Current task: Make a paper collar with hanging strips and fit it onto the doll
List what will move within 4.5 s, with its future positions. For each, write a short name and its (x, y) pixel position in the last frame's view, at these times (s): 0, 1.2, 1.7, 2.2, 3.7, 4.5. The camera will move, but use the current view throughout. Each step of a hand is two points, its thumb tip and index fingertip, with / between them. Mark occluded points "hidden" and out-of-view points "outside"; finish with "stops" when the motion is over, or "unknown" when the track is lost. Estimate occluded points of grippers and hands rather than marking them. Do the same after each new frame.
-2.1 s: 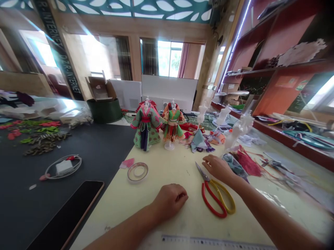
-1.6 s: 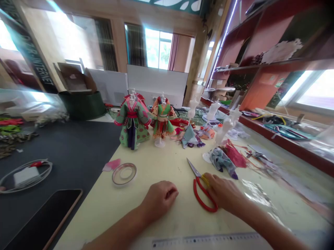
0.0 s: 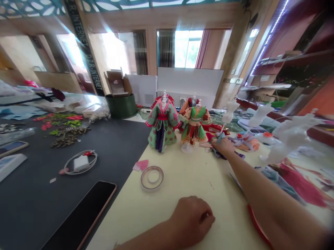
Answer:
light blue and purple doll robe: hidden (217, 175) (217, 175) (217, 175) (217, 211) (219, 223)
lilac doll skirt with red patches: (238, 154) (238, 154) (238, 154) (238, 154) (229, 208) (232, 217)
small white dress form: (229, 115) hidden hidden hidden hidden (232, 134)
left hand: (210, 218)/(211, 221) (203, 204)/(206, 209) (201, 205)/(204, 209) (202, 205)/(205, 209) (204, 206)/(212, 193) (203, 218)/(214, 205)

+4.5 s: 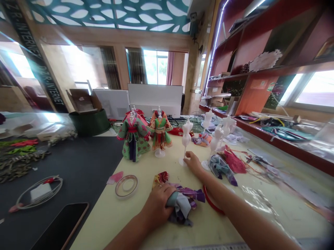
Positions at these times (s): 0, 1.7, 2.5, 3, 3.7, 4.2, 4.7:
light blue and purple doll robe: (180, 204) (182, 207) (159, 194) (168, 198) (166, 195) (150, 179) (149, 181)
lilac doll skirt with red patches: (190, 197) (190, 203) (172, 214) (174, 226) (176, 221) (176, 211) (169, 216)
blue-grey patterned doll garment: (222, 169) (209, 152) (216, 162) stops
left hand: (169, 204)/(177, 192) (176, 207)/(180, 191) (149, 168)/(153, 170) (158, 177)/(158, 178) (161, 175)/(162, 180) (134, 162)/(142, 162) (132, 161)/(140, 158)
right hand: (182, 155)/(183, 152) (203, 151)/(206, 146) (190, 170)/(189, 172) (183, 174)/(181, 177) (176, 184)/(175, 170) (183, 177)/(181, 176) (174, 190)/(171, 190)

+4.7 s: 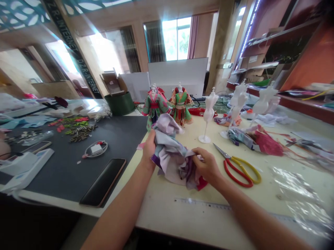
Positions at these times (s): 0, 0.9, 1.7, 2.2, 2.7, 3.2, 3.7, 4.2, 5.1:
light blue and purple doll robe: (170, 146) (164, 142) (192, 157) (191, 149) (188, 149) (176, 157) (183, 160) (192, 170) (189, 165)
lilac doll skirt with red patches: (188, 174) (188, 167) (205, 171) (198, 174) (197, 176) (194, 181) (196, 181) (200, 182) (200, 181)
left hand: (155, 128)/(162, 128) (150, 127)/(156, 126) (185, 149)/(182, 141) (168, 137)/(168, 133) (153, 131)/(153, 129) (163, 131)/(163, 134) (174, 139)/(174, 139) (190, 156)/(193, 157) (181, 146)/(181, 153)
right hand: (192, 156)/(190, 156) (204, 158)/(197, 143) (217, 138)/(213, 143) unknown

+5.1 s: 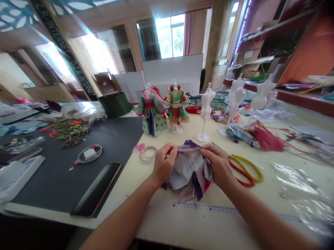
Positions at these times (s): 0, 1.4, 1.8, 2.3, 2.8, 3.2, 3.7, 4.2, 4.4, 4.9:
light blue and purple doll robe: (187, 167) hidden (176, 167) (186, 168) (198, 166) (195, 169) (191, 169) (179, 162) (165, 152) (154, 142)
lilac doll skirt with red patches: (198, 186) (194, 178) stops
right hand: (200, 150)/(200, 153) (187, 165)/(182, 158) (186, 164)/(186, 167) (205, 149)/(204, 152) (215, 140)/(216, 145) (209, 148)/(209, 149) (203, 152)/(204, 154) (187, 162)/(183, 152) (183, 174)/(184, 174) (192, 155)/(190, 150)

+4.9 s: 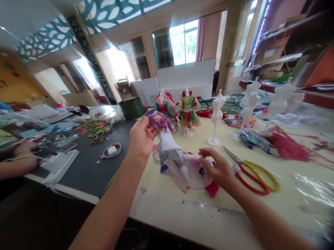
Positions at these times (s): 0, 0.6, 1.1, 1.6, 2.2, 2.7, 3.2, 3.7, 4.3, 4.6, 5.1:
light blue and purple doll robe: (167, 142) (185, 131) (162, 184) (159, 185) (159, 193) (163, 197) (169, 200) (167, 203) (169, 206) (169, 204) (164, 205)
left hand: (147, 117)/(150, 115) (164, 104)/(164, 101) (136, 163)/(134, 160) (126, 174)/(124, 168) (114, 203)/(113, 194) (89, 204)/(91, 199) (173, 192)/(172, 199) (171, 193)/(172, 198) (168, 191)/(168, 197) (172, 200)/(173, 205) (194, 233)/(187, 227)
right hand: (201, 157)/(200, 152) (235, 143)/(240, 142) outside (181, 181)/(177, 183) (189, 187)/(188, 190) (190, 190)/(189, 193) (190, 191)/(188, 189) (187, 183)/(182, 176) (185, 189)/(192, 194) (189, 182)/(192, 193) (175, 190)/(167, 180)

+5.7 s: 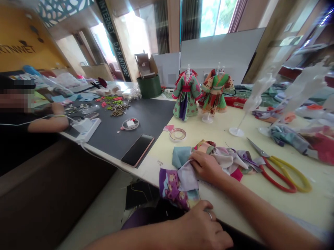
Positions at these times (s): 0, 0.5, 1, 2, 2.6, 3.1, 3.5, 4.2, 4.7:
light blue and purple doll robe: (183, 184) (180, 183) (185, 182) (180, 179) (180, 178) (186, 182) (181, 177) (196, 175) (236, 193)
left hand: (225, 246)/(224, 242) (226, 247)/(227, 235) (182, 170)/(180, 165) (177, 159)/(176, 152) (168, 154)/(166, 148) (175, 170)/(179, 156) (162, 157)/(165, 145) (161, 152)/(160, 138) (207, 157)/(202, 145)
right hand: (192, 160)/(190, 164) (193, 160)/(190, 163) (202, 161)/(197, 162) (189, 168)/(182, 165) (201, 189)/(200, 197) (188, 168)/(187, 171) (198, 159)/(197, 160) (235, 158)/(231, 147) (314, 177)/(297, 154)

